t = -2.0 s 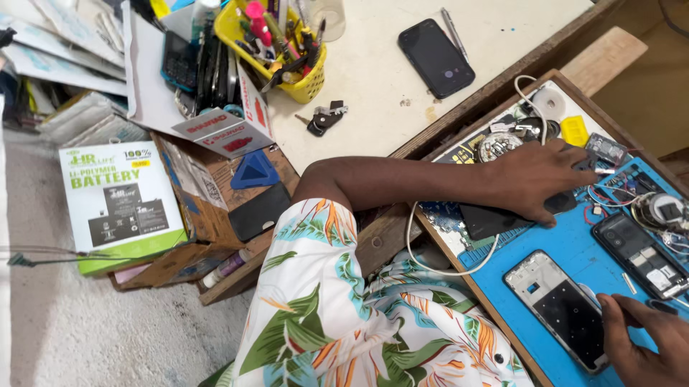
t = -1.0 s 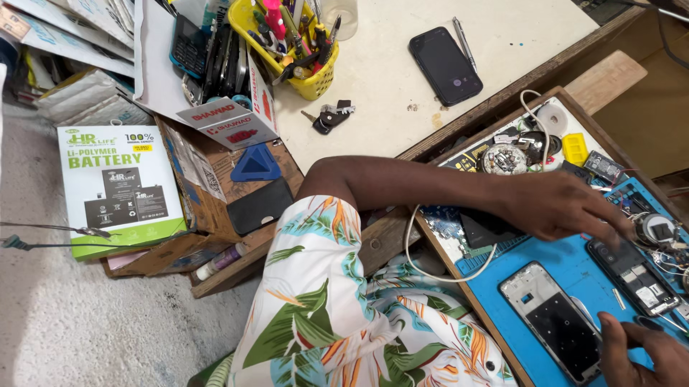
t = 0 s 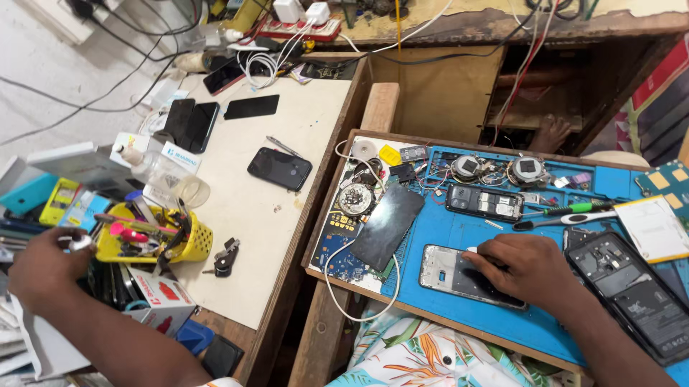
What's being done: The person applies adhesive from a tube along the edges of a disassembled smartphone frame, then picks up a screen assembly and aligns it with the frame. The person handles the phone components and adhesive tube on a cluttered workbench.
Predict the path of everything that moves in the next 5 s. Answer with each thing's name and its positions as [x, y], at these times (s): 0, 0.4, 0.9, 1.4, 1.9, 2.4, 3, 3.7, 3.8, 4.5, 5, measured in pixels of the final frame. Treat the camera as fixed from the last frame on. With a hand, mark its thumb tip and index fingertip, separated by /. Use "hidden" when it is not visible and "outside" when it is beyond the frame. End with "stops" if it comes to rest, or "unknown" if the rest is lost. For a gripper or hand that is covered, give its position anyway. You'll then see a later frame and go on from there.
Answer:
white and blue adhesive tube: [80, 244] [67, 139] [472, 269] [465, 258] [459, 247] [500, 232] [506, 246] [550, 243] [546, 229] [521, 245] [497, 287]
small black tube cap: hidden hidden hidden hidden [425, 236] [380, 184] hidden hidden hidden [324, 154] [324, 154]
left hand: [90, 250]/[70, 235] [41, 179]/[6, 160] [450, 285]/[448, 252] [431, 255]/[420, 245] [425, 222]/[402, 249] [374, 172]/[367, 206] [365, 162]/[360, 157] [310, 149]/[303, 149] [313, 155]/[306, 153] [406, 276]/[419, 231] [443, 314]/[448, 242]
right hand: [469, 259]/[484, 258] [464, 256]/[476, 252] [469, 276]/[462, 249] [463, 276]/[461, 250] [472, 258]/[462, 242] [494, 242]/[506, 222] [521, 243]/[515, 234] [536, 246]/[536, 234] [541, 240]/[540, 236] [512, 250]/[502, 230] [467, 285]/[480, 267]

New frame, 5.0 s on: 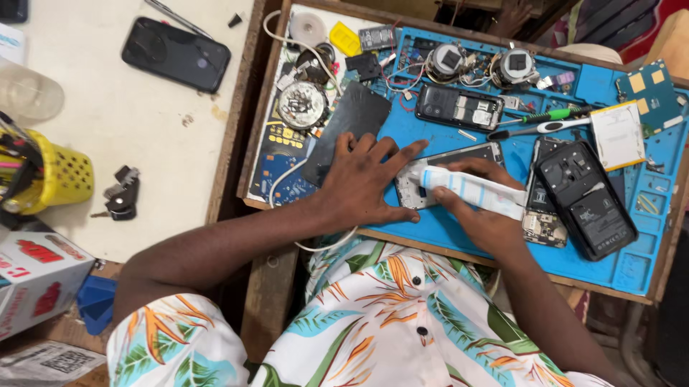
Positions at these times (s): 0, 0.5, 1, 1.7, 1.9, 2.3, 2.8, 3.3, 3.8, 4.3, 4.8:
white and blue adhesive tube: [474, 190] [458, 193] [452, 192] [453, 194] [453, 194] [455, 194] [457, 191] [460, 191] [467, 190] [471, 189] [477, 186]
left hand: [415, 225]/[424, 144] [405, 225]/[415, 142] [408, 224]/[418, 133] [406, 222]/[415, 128] [405, 222]/[416, 128] [406, 222]/[417, 129] [427, 226]/[425, 130] [424, 227]/[423, 133] [424, 226]/[424, 134] [420, 226]/[427, 135] [422, 227]/[429, 138]
right hand: [440, 191]/[455, 169] [426, 188]/[434, 172] [425, 187]/[431, 172] [425, 186]/[432, 171] [427, 184]/[432, 171] [429, 183]/[436, 169] [432, 179]/[438, 167] [434, 180]/[441, 167] [440, 177]/[447, 165] [444, 175]/[453, 164] [450, 171]/[460, 162]

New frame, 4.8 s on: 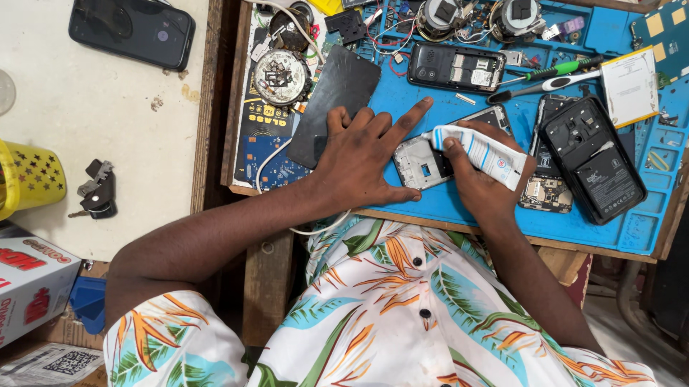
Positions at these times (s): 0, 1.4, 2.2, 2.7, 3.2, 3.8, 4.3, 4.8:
white and blue adhesive tube: [480, 153] [495, 152] [504, 151] [507, 151] [510, 150] [519, 149] [524, 149] [525, 149]
left hand: [421, 202]/[425, 102] [422, 203]/[432, 107] [424, 202]/[434, 108] [427, 204]/[435, 110] [426, 204]/[436, 111] stops
right hand: [449, 138]/[460, 126] [463, 139]/[474, 127] [472, 139]/[484, 127] [476, 136]/[488, 125] [480, 136]/[494, 124] [486, 134]/[502, 121] [491, 134]/[508, 123] [495, 132]/[513, 120]

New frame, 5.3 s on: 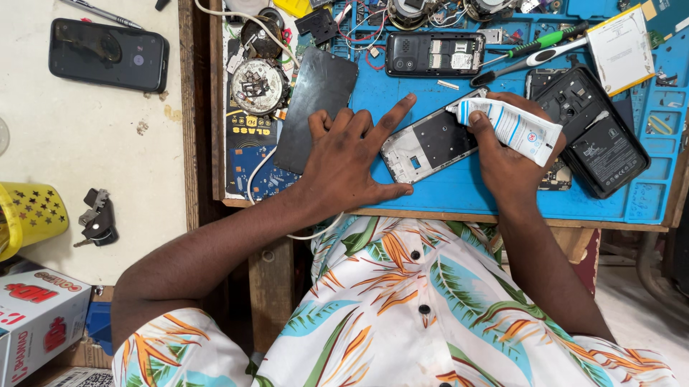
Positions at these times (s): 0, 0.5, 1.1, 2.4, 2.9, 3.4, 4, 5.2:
white and blue adhesive tube: [510, 127] [517, 125] [519, 125] [498, 135] [500, 134] [506, 131] [512, 126] [495, 136]
right hand: [476, 113]/[493, 98] [482, 110]/[498, 97] [485, 109]/[502, 97] [456, 121]/[474, 100] [458, 118]/[478, 100] [464, 114]/[486, 97] [475, 106]/[499, 90] [455, 121]/[477, 102]

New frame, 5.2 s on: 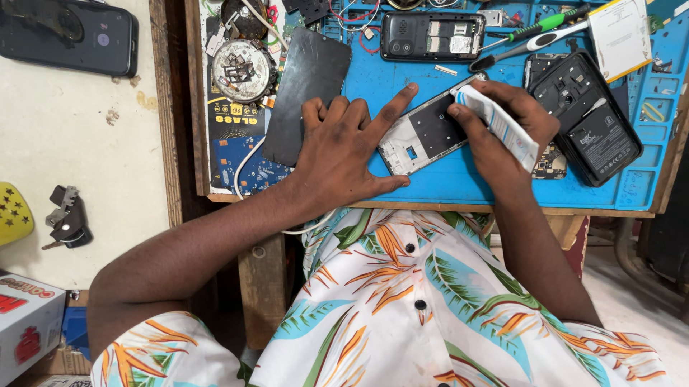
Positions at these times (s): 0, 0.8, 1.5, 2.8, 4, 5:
white and blue adhesive tube: [496, 124] [500, 121] [513, 118] [526, 61] [457, 128] [458, 124]
silver and black smartphone frame: [437, 125] [437, 125] [438, 140] [425, 161] [425, 167] [425, 167]
left hand: [410, 188]/[414, 90] [411, 187]/[415, 90] [415, 206]/[420, 112] [408, 218]/[402, 98] [399, 206]/[400, 74] [401, 206]/[402, 74]
right hand: [455, 108]/[479, 87] [462, 104]/[486, 86] [457, 105]/[478, 86] [449, 91]/[462, 59] [412, 152]/[409, 122] [413, 144]/[412, 117]

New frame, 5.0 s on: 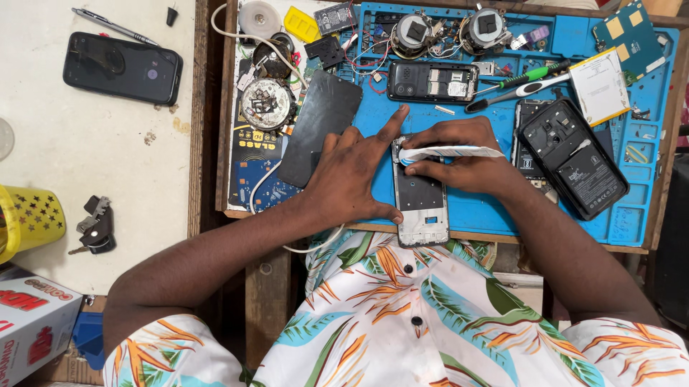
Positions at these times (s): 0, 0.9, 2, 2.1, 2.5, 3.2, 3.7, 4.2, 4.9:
white and blue adhesive tube: [450, 154] [449, 149] [441, 152] [454, 144] [449, 149] [448, 150] [447, 146] [458, 140] [444, 150]
left hand: [400, 227]/[400, 110] [404, 230]/[400, 110] [405, 228]/[400, 107] [404, 227]/[404, 115] [405, 230]/[417, 184] [411, 232]/[411, 211] stops
right hand: [411, 171]/[409, 147] [409, 164]/[410, 140] [404, 151]/[414, 129] [410, 147]/[420, 125] [411, 152]/[417, 129] [408, 155]/[416, 135] [406, 150]/[416, 130] [419, 141]/[430, 120] [406, 153]/[414, 133]

